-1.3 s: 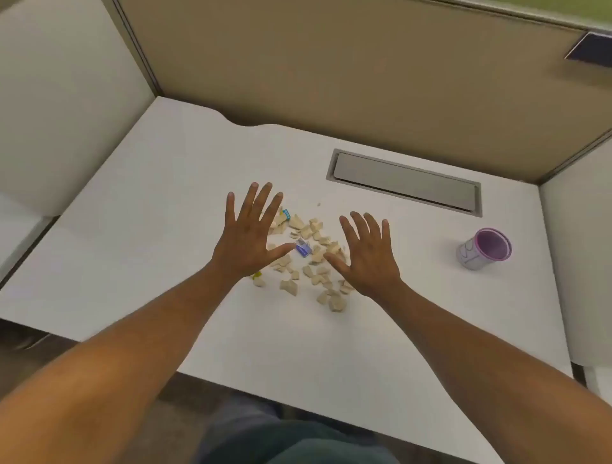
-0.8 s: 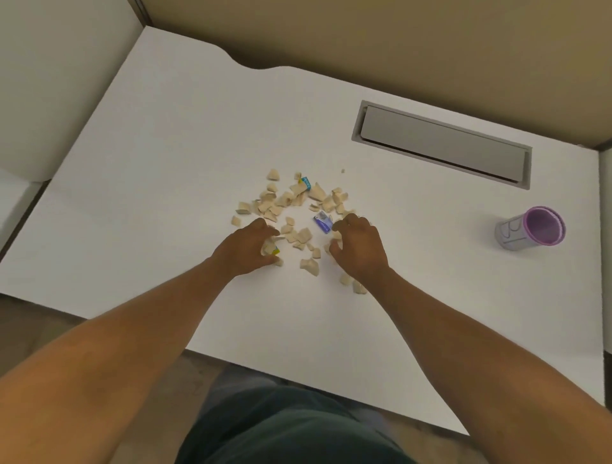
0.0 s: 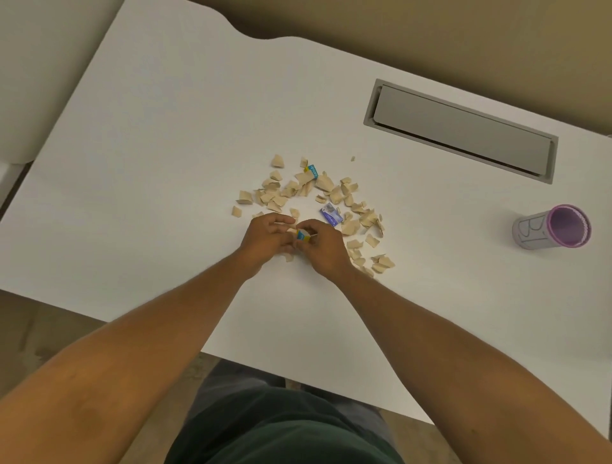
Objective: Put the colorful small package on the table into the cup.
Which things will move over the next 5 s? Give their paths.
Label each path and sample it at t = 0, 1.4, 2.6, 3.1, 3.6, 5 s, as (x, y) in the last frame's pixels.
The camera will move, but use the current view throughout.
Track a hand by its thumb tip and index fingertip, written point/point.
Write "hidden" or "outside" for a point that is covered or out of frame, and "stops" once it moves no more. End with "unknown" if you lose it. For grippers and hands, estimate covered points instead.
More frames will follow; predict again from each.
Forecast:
purple and white small package: (331, 214) hidden (502, 222) (587, 226) hidden hidden
blue and yellow small package: (301, 235) (287, 206) (464, 211) (539, 215) outside hidden
blue and yellow small package: (311, 170) hidden (442, 212) (451, 183) (451, 183) (587, 222)
left hand: (296, 240)/(293, 225) (291, 200)/(290, 194) (451, 217)/(448, 205) (515, 219)/(515, 205) (592, 224)/(591, 212) (554, 209)/(542, 216)
right hand: (298, 242)/(298, 230) (321, 174)/(304, 157) (516, 225)/(514, 222) (575, 230)/(596, 219) (593, 259)/(607, 255) (595, 226)/(606, 216)

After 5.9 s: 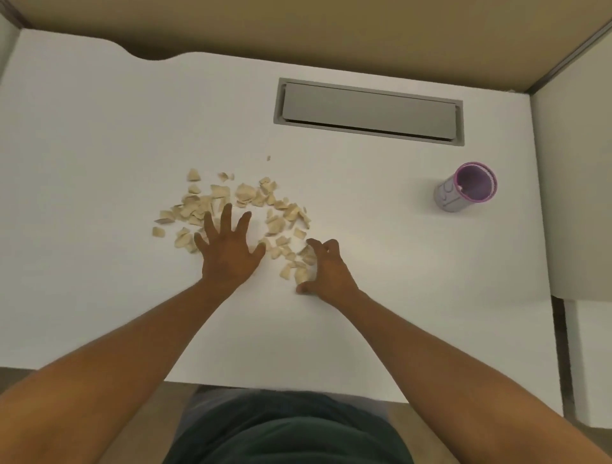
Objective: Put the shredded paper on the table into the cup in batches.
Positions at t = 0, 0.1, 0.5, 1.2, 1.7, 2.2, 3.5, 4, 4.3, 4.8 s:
bunch of beige paper scraps: (292, 256) (282, 253) (268, 247) (275, 240) (337, 213) (468, 179) (468, 185) stops
bunch of beige paper scraps: hidden hidden hidden hidden hidden hidden hidden (283, 235) (269, 240) (278, 242)
left hand: (263, 246)/(245, 217) (262, 261)/(247, 230) (261, 275)/(258, 228) (251, 247)/(259, 239) (336, 210)/(332, 198) (480, 179)/(477, 168) (371, 178)/(371, 180) (260, 235)/(243, 215) (272, 280)/(260, 231) (255, 266)/(257, 241)
right hand: (298, 291)/(309, 245) (289, 281)/(297, 241) (277, 268)/(277, 231) (286, 254)/(282, 250) (349, 216)/(346, 214) (471, 176)/(481, 181) (420, 196)/(413, 189) (289, 255)/(303, 204) (282, 269)/(271, 219) (294, 265)/(292, 215)

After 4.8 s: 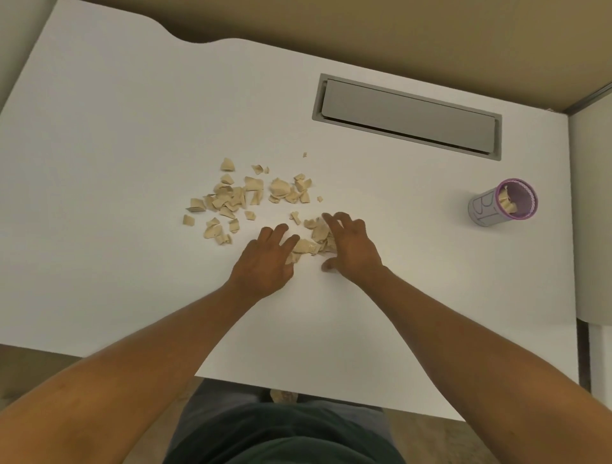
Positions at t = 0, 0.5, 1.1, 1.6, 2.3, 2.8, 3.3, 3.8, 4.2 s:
bunch of beige paper scraps: (311, 242) (305, 244) (302, 246) (363, 213) (523, 202) (516, 197) stops
left hand: (286, 264)/(290, 239) (288, 262)/(297, 248) (287, 245)/(291, 240) (361, 212)/(357, 205) (527, 202)/(518, 194) unknown
right hand: (325, 267)/(327, 216) (312, 260)/(303, 220) (322, 254)/(321, 258) (377, 215)/(375, 208) (534, 192)/(537, 191) (549, 189)/(539, 189) (550, 210)/(551, 196) (439, 246)/(433, 234) (333, 242)/(336, 219)

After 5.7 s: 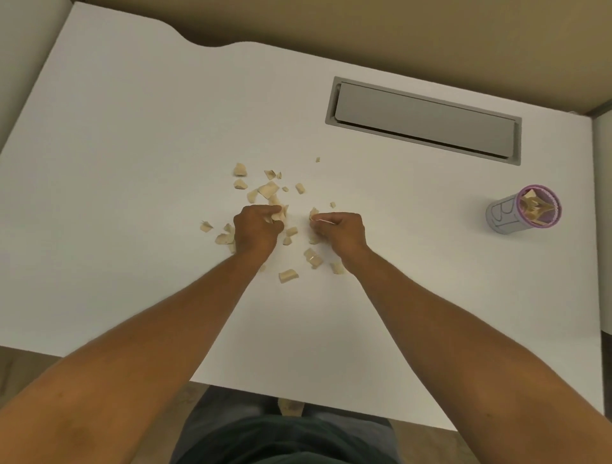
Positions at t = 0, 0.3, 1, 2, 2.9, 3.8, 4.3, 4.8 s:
bunch of beige paper scraps: (292, 216) (343, 217) (542, 201) (543, 201) (531, 199) (527, 206) (536, 207) (537, 202)
left hand: (279, 223)/(279, 208) (336, 220)/(332, 205) (535, 215)/(530, 204) (530, 198)/(543, 194) (528, 207)/(533, 185) (530, 203)/(540, 189) (529, 211)/(523, 206) (529, 211)/(552, 207)
right hand: (314, 224)/(314, 221) (358, 229)/(354, 227) (550, 212)/(551, 210) (564, 216)/(562, 201) (528, 208)/(537, 214) (533, 227)/(537, 205) (567, 222)/(560, 217) (543, 225)/(532, 217)

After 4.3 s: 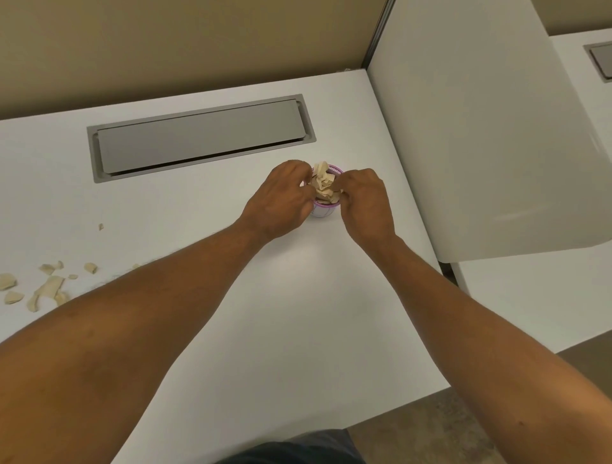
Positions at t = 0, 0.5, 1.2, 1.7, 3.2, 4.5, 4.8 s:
bunch of beige paper scraps: (48, 288) (48, 288) (48, 288) (48, 288) (80, 311) (90, 319) (89, 321)
left hand: (308, 196)/(306, 191) (303, 198)/(329, 181) (303, 200)/(327, 171) (186, 254)/(204, 227) (45, 348)/(12, 324) (32, 359)/(17, 325) (50, 382)/(7, 356)
right hand: (341, 192)/(337, 189) (326, 203)/(319, 198) (337, 208)/(329, 195) (291, 246)/(281, 233) (53, 317)/(53, 277) (55, 310)/(40, 287) (96, 316)/(100, 273)

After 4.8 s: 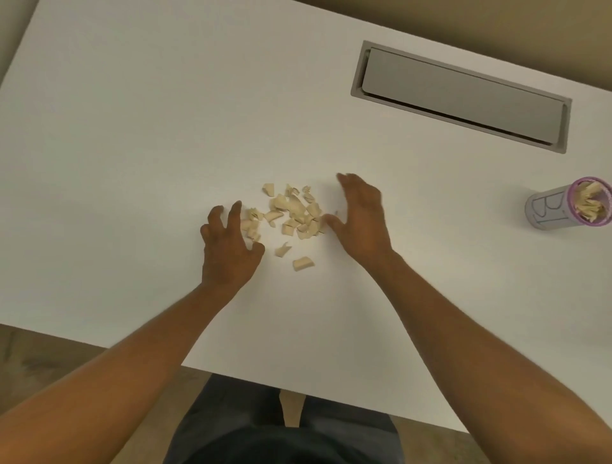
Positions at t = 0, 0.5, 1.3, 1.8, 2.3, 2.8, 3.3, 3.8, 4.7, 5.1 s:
bunch of beige paper scraps: (288, 212) (295, 210) (302, 219) (363, 202) (522, 201) outside outside (604, 205) (611, 199) (611, 199)
left hand: (258, 246)/(238, 206) (284, 235)/(277, 188) (288, 222)/(293, 216) (352, 203)/(351, 193) (482, 197)/(480, 186) outside (610, 188)/(606, 189) (587, 196)/(596, 192) (591, 203)/(582, 191) (584, 187)/(580, 177)
right hand: (325, 213)/(342, 178) (306, 233)/(319, 190) (316, 222)/(308, 219) (370, 208)/(370, 201) (545, 218)/(541, 210) outside/(610, 206) outside (603, 211)/(593, 205) outside (569, 217)/(559, 215)

